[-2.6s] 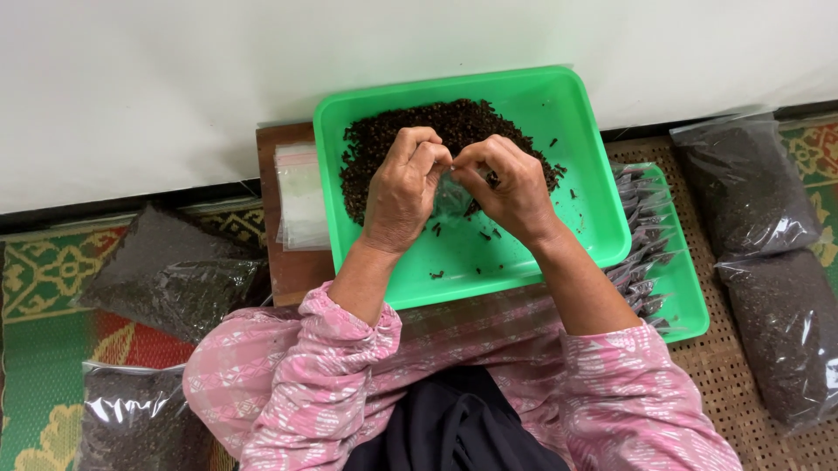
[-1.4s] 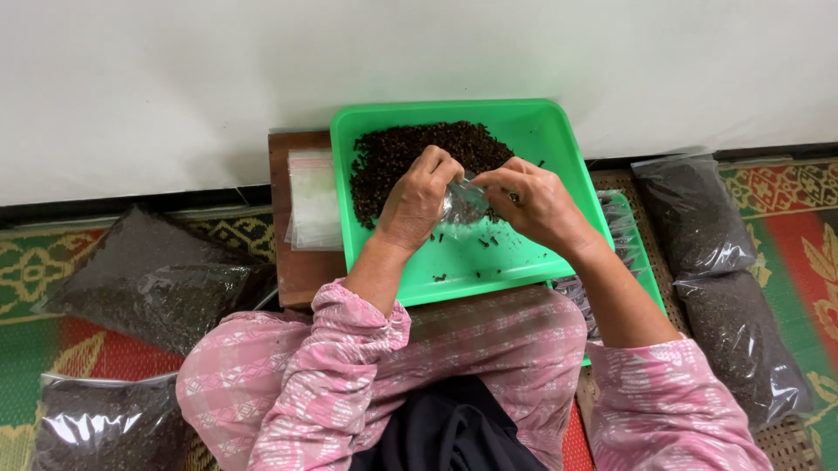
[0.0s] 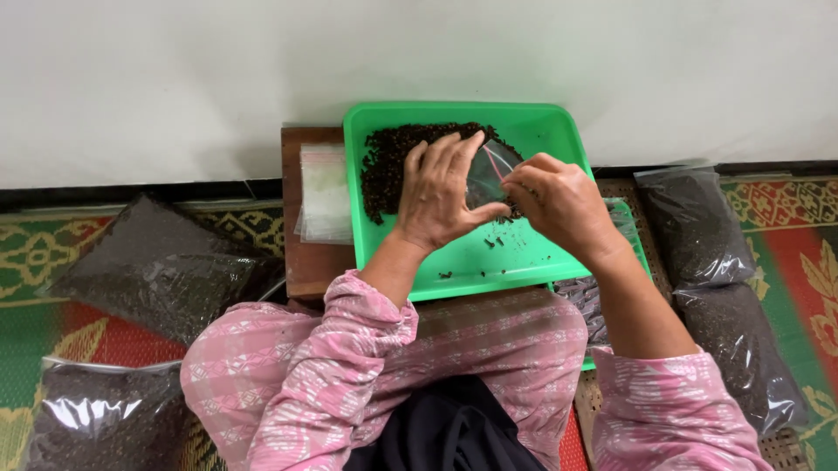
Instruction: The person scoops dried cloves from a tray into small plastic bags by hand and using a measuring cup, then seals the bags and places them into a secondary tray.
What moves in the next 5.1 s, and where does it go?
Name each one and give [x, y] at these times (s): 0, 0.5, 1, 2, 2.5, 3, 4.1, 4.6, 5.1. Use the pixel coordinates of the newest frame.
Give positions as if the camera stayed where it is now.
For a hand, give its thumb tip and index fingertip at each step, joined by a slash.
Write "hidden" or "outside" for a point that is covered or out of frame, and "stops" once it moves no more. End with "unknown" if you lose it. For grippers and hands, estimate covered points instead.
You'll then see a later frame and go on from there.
small clear zip bag: [490, 175] [478, 168] [475, 174] [481, 184] [483, 177] [479, 175] [461, 166] [465, 168] [471, 169]
left hand: [512, 210]/[480, 130] [477, 196]/[470, 125] [500, 191]/[478, 151] [496, 188]/[473, 174] [504, 190]/[472, 170] [500, 185]/[469, 163] [487, 169]/[452, 154] [491, 176]/[456, 159] [492, 182]/[459, 164]
right hand: [507, 188]/[509, 188] [476, 193]/[480, 182] [555, 200]/[548, 163] [502, 180]/[492, 163] [561, 159]/[542, 148] [574, 225]/[565, 203] [507, 231]/[491, 232] [525, 216]/[527, 165] [502, 179]/[496, 161]

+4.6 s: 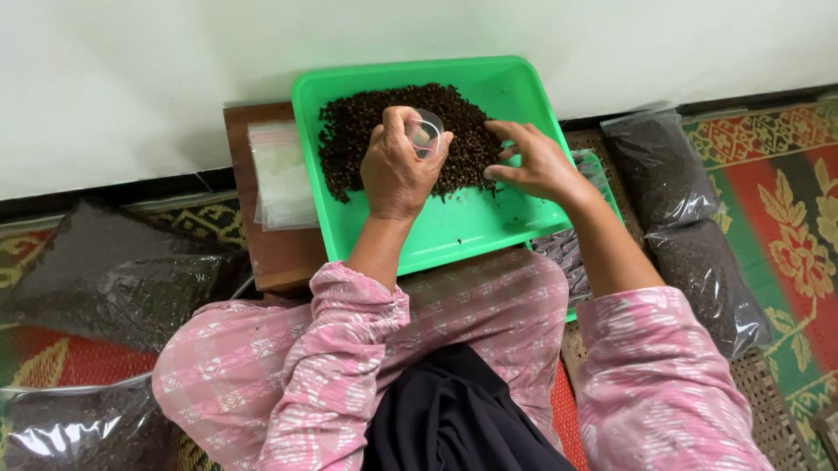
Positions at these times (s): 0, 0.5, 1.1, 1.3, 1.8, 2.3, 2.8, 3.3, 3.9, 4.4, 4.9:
right hand: [490, 178]/[488, 124] [464, 141]/[455, 122] [448, 131]/[428, 114] [518, 157]/[507, 111] [475, 179]/[480, 129] [462, 155]/[458, 130] [451, 142]/[444, 120] [515, 134]/[504, 116] [465, 139]/[461, 119] [452, 136]/[441, 120] [514, 182]/[513, 140]

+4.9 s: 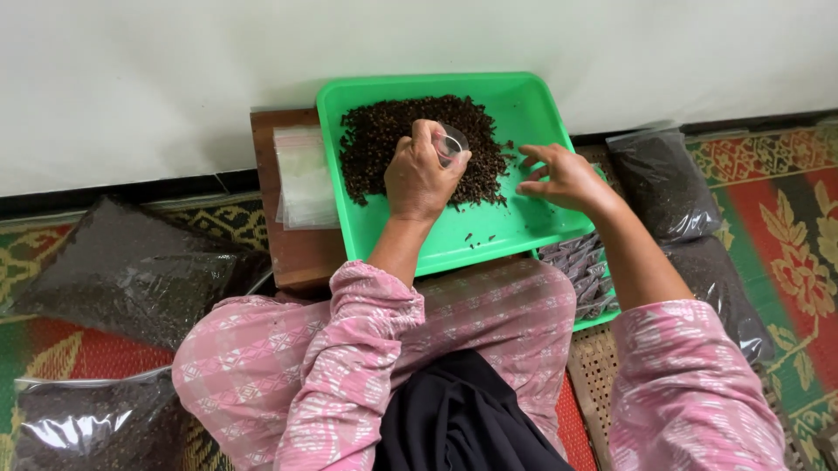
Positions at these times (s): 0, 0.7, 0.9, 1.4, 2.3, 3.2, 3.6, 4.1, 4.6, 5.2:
right hand: [523, 193]/[522, 153] [472, 176]/[475, 132] [480, 164]/[480, 144] [469, 141]/[462, 119] [505, 192]/[498, 149] [475, 141]/[472, 125] [526, 147]/[518, 133] [497, 178]/[488, 147] [503, 180]/[491, 157] [505, 166]/[502, 155]

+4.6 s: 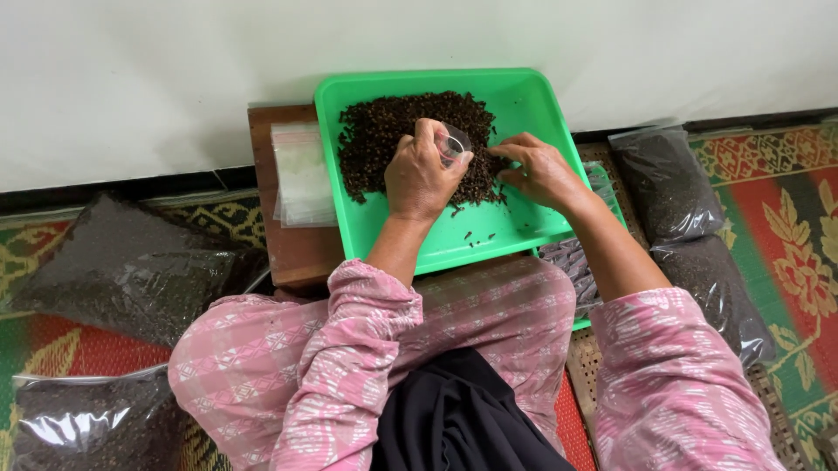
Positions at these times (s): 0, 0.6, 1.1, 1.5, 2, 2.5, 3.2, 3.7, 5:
right hand: [503, 179]/[491, 156] [505, 166]/[502, 154] [466, 141]/[452, 132] [530, 178]/[520, 155] [484, 182]/[486, 157] [497, 171]/[495, 159] [491, 154]/[481, 146] [520, 189]/[512, 153] [528, 178]/[520, 154]

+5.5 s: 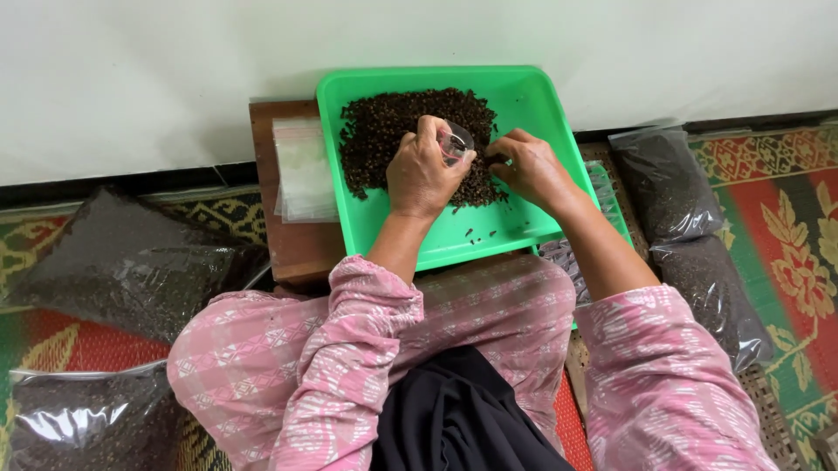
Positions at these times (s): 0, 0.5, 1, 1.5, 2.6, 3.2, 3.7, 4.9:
small clear zip bag: [454, 143] [456, 143] [456, 144] [455, 146] [463, 128] [471, 134] [475, 136] [461, 120]
left hand: [470, 153]/[443, 138] [469, 151]/[442, 138] [470, 154]/[444, 138] [469, 153]/[442, 141] [498, 160]/[438, 106] [481, 166]/[476, 146] [486, 176]/[485, 147] [459, 140]/[453, 114]
right hand: [495, 173]/[490, 157] [501, 142]/[495, 126] [520, 170]/[514, 149] [495, 174]/[492, 162] [489, 120]/[492, 115] [508, 135]/[497, 116] [506, 140]/[499, 139] [487, 116]/[488, 101]

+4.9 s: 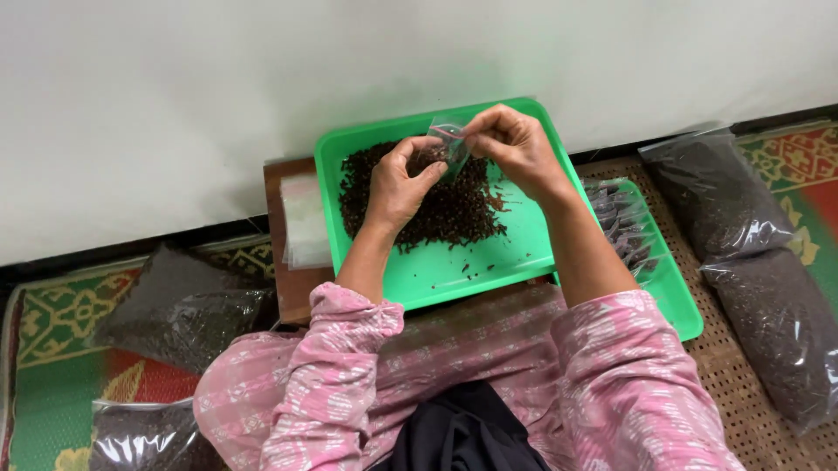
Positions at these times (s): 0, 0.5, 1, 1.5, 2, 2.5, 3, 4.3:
small clear zip bag: [444, 148] [449, 158] [447, 159] [446, 159] [446, 167] [451, 161] stops
left hand: [444, 166]/[437, 143] [438, 142]/[436, 138] [440, 151]/[438, 143] [443, 149]/[435, 150] [445, 149]/[442, 153] [450, 148]/[449, 145] [444, 147]/[440, 150] [442, 148]/[444, 153]
right hand: [468, 141]/[467, 127] [468, 146]/[469, 111] [466, 148]/[464, 111] [469, 150]/[467, 115] [465, 156]/[462, 126] [466, 157]/[467, 136] [465, 154]/[468, 125] [458, 150]/[465, 128]

